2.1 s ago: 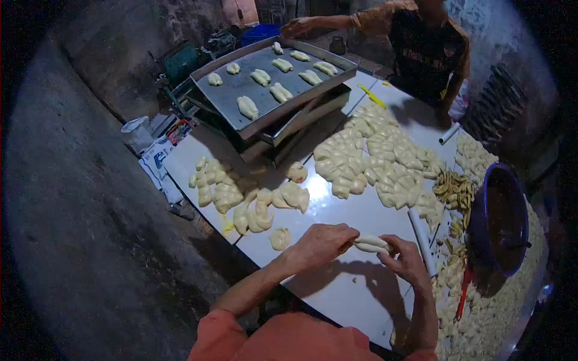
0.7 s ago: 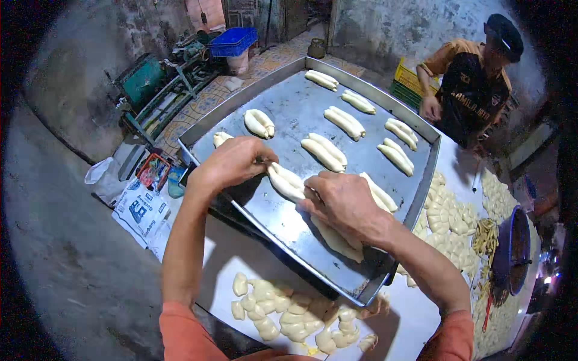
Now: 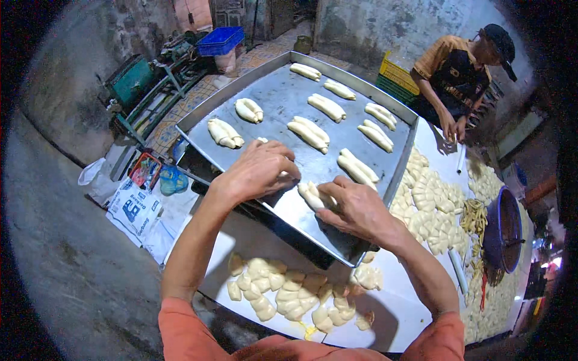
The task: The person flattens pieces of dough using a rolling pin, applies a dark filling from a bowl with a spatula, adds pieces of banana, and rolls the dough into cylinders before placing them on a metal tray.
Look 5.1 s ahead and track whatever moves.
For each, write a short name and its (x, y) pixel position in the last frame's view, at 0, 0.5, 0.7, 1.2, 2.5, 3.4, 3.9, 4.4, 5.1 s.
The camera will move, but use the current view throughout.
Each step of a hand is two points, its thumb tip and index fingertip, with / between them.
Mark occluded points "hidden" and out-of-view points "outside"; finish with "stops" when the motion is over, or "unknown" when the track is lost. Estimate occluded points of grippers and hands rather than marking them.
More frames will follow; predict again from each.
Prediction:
shaped double dough roll: (313, 197) (326, 207) (332, 208) stops
piece of pale dough: hidden hidden hidden hidden (457, 245) (473, 247) (482, 248) (484, 256) (458, 264)
left hand: (285, 190)/(296, 172) (296, 194)/(302, 182) (278, 188)/(294, 154) (324, 310)/(330, 295) (456, 245)/(456, 237) (454, 241)/(454, 236) (460, 258)/(461, 245) (479, 249)/(476, 241) (455, 263)/(452, 257)
right hand: (319, 217)/(324, 190) (338, 220)/(347, 192) (400, 262)/(404, 256) (376, 322)/(383, 305) (455, 237)/(457, 236) (481, 246)/(481, 242) (494, 247)/(491, 240) (486, 256)/(487, 247) (459, 267)/(459, 259)

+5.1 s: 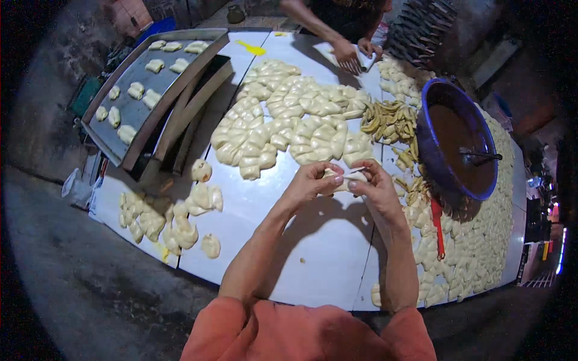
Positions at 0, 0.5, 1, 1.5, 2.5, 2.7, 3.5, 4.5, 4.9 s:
piece of pale dough: (345, 179) (328, 188) (333, 202) (327, 182) (289, 228) (284, 236) (281, 234) (282, 239) (280, 233)
left hand: (341, 178)/(342, 172) (329, 194)/(327, 187) (337, 206)/(334, 201) (335, 189)/(334, 184) (285, 231)/(284, 224) (281, 233)/(278, 223) (271, 240)/(269, 222) (286, 262)/(278, 229) (286, 275)/(284, 246)
right hand: (350, 183)/(353, 173) (334, 193)/(339, 184) (335, 210)/(340, 208) (405, 221)/(399, 213) (294, 224)/(291, 217) (293, 233)/(292, 228) (379, 249)/(382, 242) (285, 253)/(295, 225) (380, 224)/(391, 211)

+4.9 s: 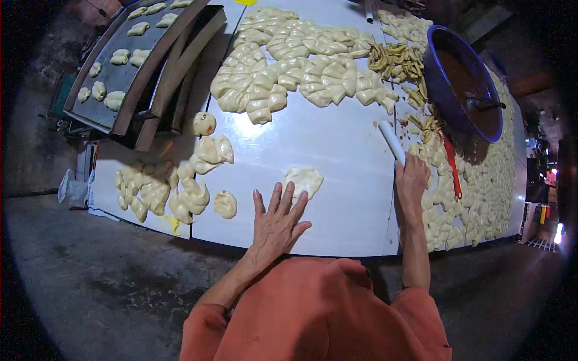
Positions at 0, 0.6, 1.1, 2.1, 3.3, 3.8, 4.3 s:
white pipe rolling pin: (397, 152) (298, 177) (298, 151) (301, 169) (345, 127) stops
piece of pale dough: hidden hidden hidden (215, 152) (216, 152) (223, 150) (241, 144)
left hand: (309, 225)/(304, 194) (290, 178)/(275, 153) (293, 137)/(279, 102) (293, 172)/(276, 143) (212, 168)/(204, 153) (221, 168)/(210, 141) (237, 158)/(235, 135)
right hand: (396, 164)/(406, 151) (312, 175)/(318, 150) (316, 165)/(319, 143) (320, 167)/(321, 144) (230, 159)/(232, 146) (236, 151)/(240, 143) (235, 151)/(238, 147)

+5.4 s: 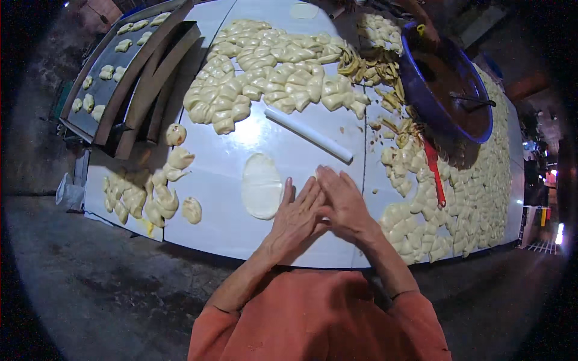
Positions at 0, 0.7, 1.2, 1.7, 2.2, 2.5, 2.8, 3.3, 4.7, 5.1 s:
white pipe rolling pin: (309, 135) (311, 135) (338, 149) (356, 160) (348, 154) (356, 151) (363, 164) (321, 184) (325, 209) (317, 172)
left hand: (327, 222)/(324, 185) (324, 218)/(318, 182) (316, 220)/(306, 182) (320, 217)/(310, 178) (320, 226)/(313, 192) (318, 226)/(312, 194) (318, 229)/(310, 195) (313, 202)/(297, 171) (316, 212)/(302, 186) (303, 155)/(288, 132)
right hand: (313, 206)/(320, 172) (325, 182)/(332, 156) (355, 169)/(357, 151) (315, 211)/(317, 176) (351, 179)/(356, 158) (362, 175)/(369, 156) (370, 186)/(376, 167) (341, 194)/(338, 170) (339, 216)/(336, 192) (327, 157)/(334, 132)

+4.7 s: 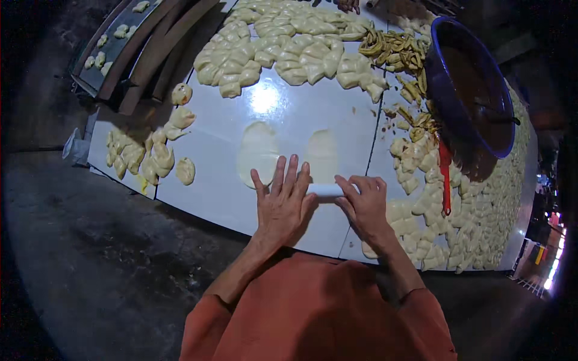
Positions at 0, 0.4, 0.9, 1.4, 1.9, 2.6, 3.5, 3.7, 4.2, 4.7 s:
white pipe rolling pin: (322, 190) (320, 150) (324, 116) (364, 119) stops
red spatula: (446, 176) (446, 176) (446, 176) (446, 176) (446, 176) (447, 169) (467, 116) (467, 119) (447, 137) (347, 161)
left hand: (312, 191)/(302, 162) (308, 130)/(297, 104) (301, 95)/(295, 69) (322, 157)/(312, 119) (268, 159)/(253, 124) (255, 212)/(245, 185) (258, 215)/(253, 192) (258, 216)/(253, 192) (262, 216)/(258, 192) (268, 214)/(260, 190)
right hand: (336, 201)/(338, 175) (334, 137)/(346, 111) (346, 137)/(349, 115) (312, 153)/(326, 120) (267, 167)/(278, 131) (446, 186)/(451, 182) (465, 117)/(462, 115) (465, 118)/(461, 118) (444, 142)/(439, 137) (359, 174)/(356, 162)

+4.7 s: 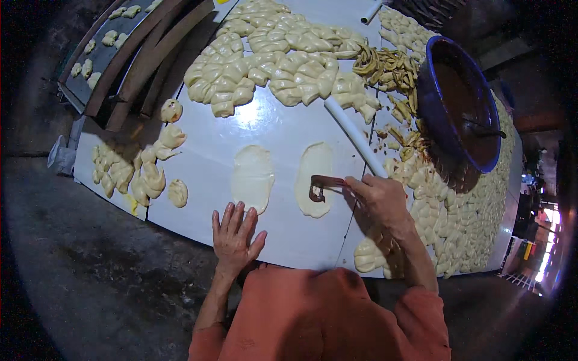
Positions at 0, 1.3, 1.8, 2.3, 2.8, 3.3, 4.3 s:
red spatula: (341, 183) (451, 134) (454, 135) (389, 160) (279, 189) (288, 188) (462, 158)
left hand: (261, 233)/(253, 210) (241, 233)/(232, 212) (241, 233)/(232, 213) (257, 229)/(248, 210) (278, 224)/(259, 193) (272, 224)/(258, 193) (248, 227)/(247, 213)
right hand: (352, 195)/(349, 184) (450, 134)/(452, 130) (454, 135)/(451, 135) (392, 162)/(386, 155) (292, 199)/(290, 188) (293, 195)/(295, 184) (464, 172)/(467, 164)

